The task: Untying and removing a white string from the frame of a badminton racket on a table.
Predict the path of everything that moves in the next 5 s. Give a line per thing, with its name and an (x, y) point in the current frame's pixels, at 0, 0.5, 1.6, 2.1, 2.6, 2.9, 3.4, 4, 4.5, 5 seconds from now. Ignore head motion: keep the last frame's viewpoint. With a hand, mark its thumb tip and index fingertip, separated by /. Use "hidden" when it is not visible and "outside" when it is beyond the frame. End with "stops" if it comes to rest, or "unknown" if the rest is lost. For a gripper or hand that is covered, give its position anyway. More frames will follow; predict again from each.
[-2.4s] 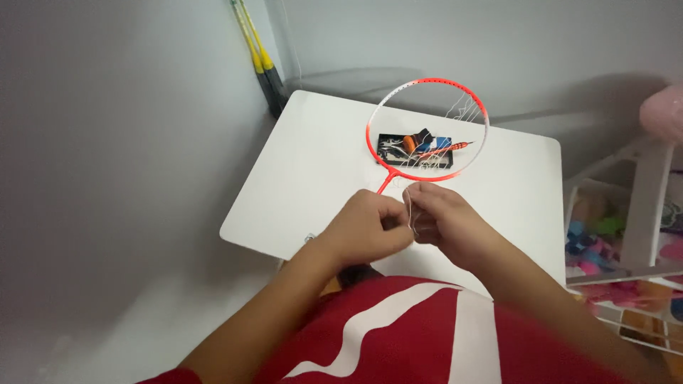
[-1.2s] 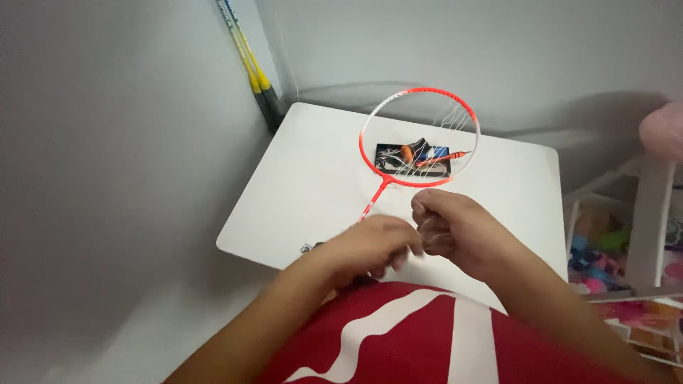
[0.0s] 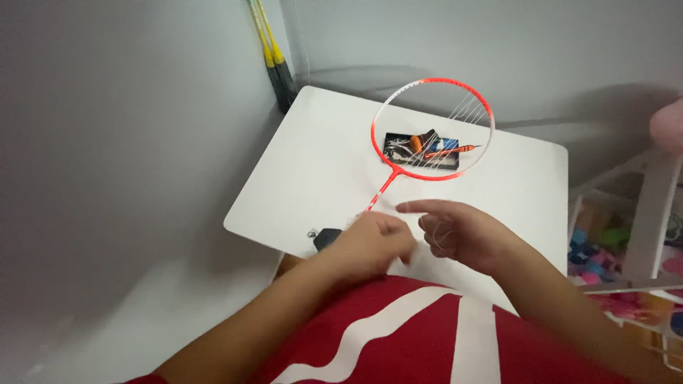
white racket string: (435, 233) (422, 222) (399, 242) (419, 224) (374, 259) (396, 250) (384, 249) (405, 202) (407, 200) (435, 223)
red-handled awl: (450, 151) (450, 151) (450, 151) (450, 151) (450, 151) (450, 151) (450, 151) (394, 182) (408, 193) (426, 196)
left hand: (404, 237)/(403, 252) (392, 213)/(408, 225) (406, 191)/(405, 215) (408, 249)/(395, 275) (369, 208)/(365, 227) (390, 261)/(379, 277) (388, 188)/(374, 215) (391, 200)/(386, 209) stops
right hand: (419, 216)/(398, 215) (426, 220)/(421, 236) (405, 278)/(402, 289) (416, 194)/(411, 213) (370, 253)/(362, 273) (386, 204)/(373, 226) (384, 239)/(385, 261) (406, 181)/(397, 189) (413, 182)/(405, 186) (440, 195)/(437, 189)

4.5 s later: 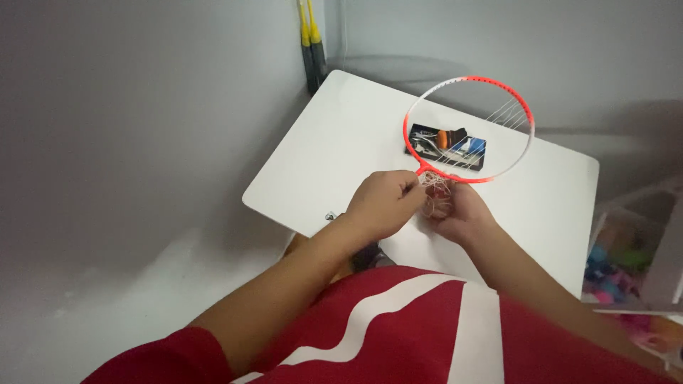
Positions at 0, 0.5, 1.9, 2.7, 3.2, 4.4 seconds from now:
orange and white badminton racket: (425, 166) (425, 166) (425, 166) (425, 166) (425, 166) (454, 190)
white racket string: (435, 194) (463, 220) (481, 205) (469, 199) (437, 218) (441, 243)
red-handled awl: (435, 188) (456, 192) (500, 166) (465, 168) (465, 160) (465, 160)
left hand: (420, 190)/(413, 199) (420, 186)/(410, 201) (432, 212)/(420, 214) (421, 256)/(410, 255) (423, 251)/(412, 248) (448, 200)/(430, 213)
right hand: (441, 177)/(432, 180) (469, 192)/(466, 185) (525, 172)/(517, 165) (496, 169)/(481, 166) (427, 228)/(426, 232) (430, 231)/(423, 246)

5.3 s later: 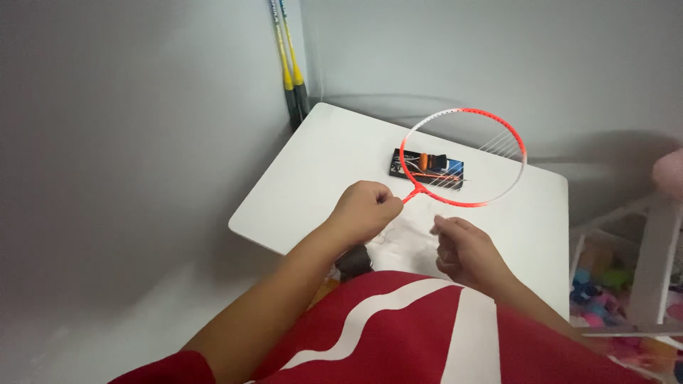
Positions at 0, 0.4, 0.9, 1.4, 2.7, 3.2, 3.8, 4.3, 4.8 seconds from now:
orange and white badminton racket: (418, 189) (420, 190) (415, 189) (415, 189) (437, 198) (395, 181) (411, 184) stops
white racket string: (411, 229) (425, 253) (422, 264) (419, 230) (530, 234) (573, 222) (446, 263) (429, 231) (435, 251)
left hand: (396, 204)/(391, 218) (396, 206)/(390, 219) (409, 242)/(399, 249) (407, 237)/(398, 247) (413, 244)/(409, 246) (389, 219)/(387, 222) (408, 280)/(402, 278) (409, 218)/(422, 226) (437, 266)/(422, 279)
right hand: (440, 217)/(437, 231) (456, 285)/(463, 296) (458, 275)/(457, 285) (421, 203)/(423, 209) (529, 233)/(523, 229) (623, 237)/(614, 233) (563, 224)/(548, 223) (442, 210)/(434, 220) (430, 212)/(408, 223)

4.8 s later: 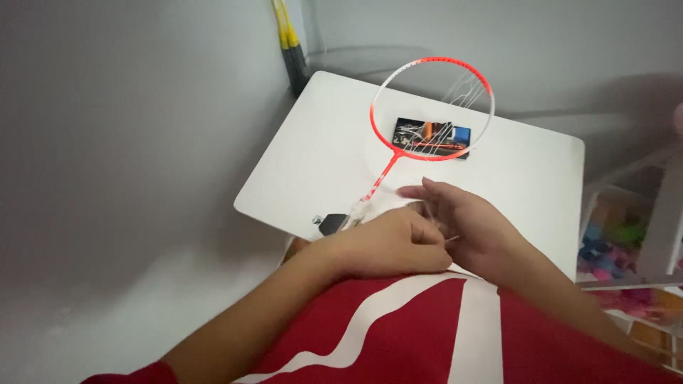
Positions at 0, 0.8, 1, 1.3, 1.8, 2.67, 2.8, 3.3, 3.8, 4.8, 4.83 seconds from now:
white racket string: (438, 226) (419, 203) (378, 212) (380, 216) (397, 218) (436, 212) (403, 225) (391, 218) (348, 208) (386, 226) (387, 227)
left hand: (439, 242)/(423, 256) (403, 218)/(390, 240) (373, 157)/(387, 192) (375, 164)/(372, 184) (368, 169)/(364, 188) (439, 272)/(405, 283) (419, 203)/(403, 231) (392, 176)/(374, 197) (369, 170)/(379, 199) (373, 171)/(368, 192) (374, 172)/(368, 193)
right hand: (433, 185)/(409, 198) (416, 157)/(405, 179) (379, 206)/(380, 223) (402, 188)/(382, 195) (427, 184)/(421, 197) (434, 179)/(425, 200) (415, 195)/(413, 221) (421, 209)/(393, 225) (359, 201)/(365, 222) (402, 236)/(394, 249) (401, 244)/(394, 256)

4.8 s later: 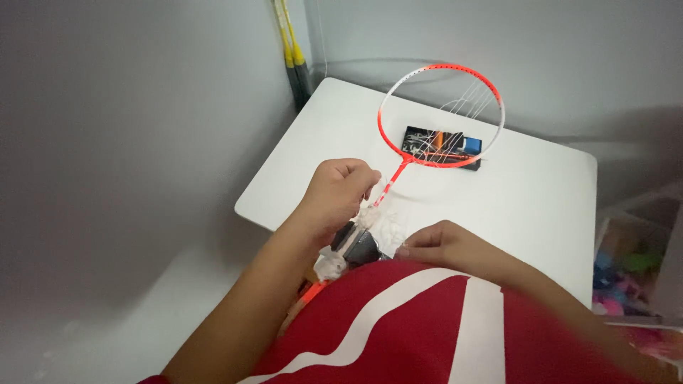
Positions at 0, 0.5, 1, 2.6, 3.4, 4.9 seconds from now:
white racket string: (388, 230) (461, 238) (278, 194) (638, 177) (525, 121) (450, 220)
left hand: (376, 176)/(370, 196) (342, 151)/(331, 173) (292, 153)/(269, 184) (479, 217)/(482, 195) (485, 98)/(500, 117) (447, 210)/(454, 212)
right hand: (402, 247)/(395, 259) (487, 272)/(499, 278) (490, 198)/(500, 166) outside (612, 152)/(606, 125) (452, 205)/(434, 189)

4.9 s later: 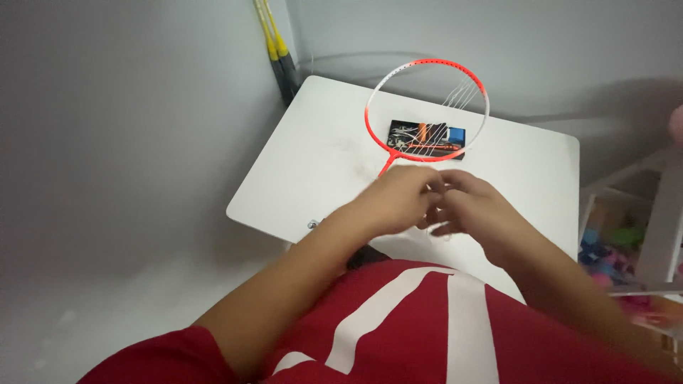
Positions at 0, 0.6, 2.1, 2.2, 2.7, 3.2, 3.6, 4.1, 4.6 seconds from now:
white racket string: (438, 211) (389, 195) (397, 170) (398, 167) (396, 158) (392, 155) stops
left hand: (434, 201)/(441, 203) (377, 172)/(377, 163) (397, 164)/(394, 168) (397, 163)/(393, 168) (392, 157)/(388, 159) (387, 161)/(384, 161) (384, 162)/(384, 161) stops
right hand: (439, 196)/(422, 180) (410, 184)/(400, 193) (418, 203)/(413, 203) (419, 208)/(414, 208) (413, 209)/(407, 210) (410, 212)/(404, 211) stops

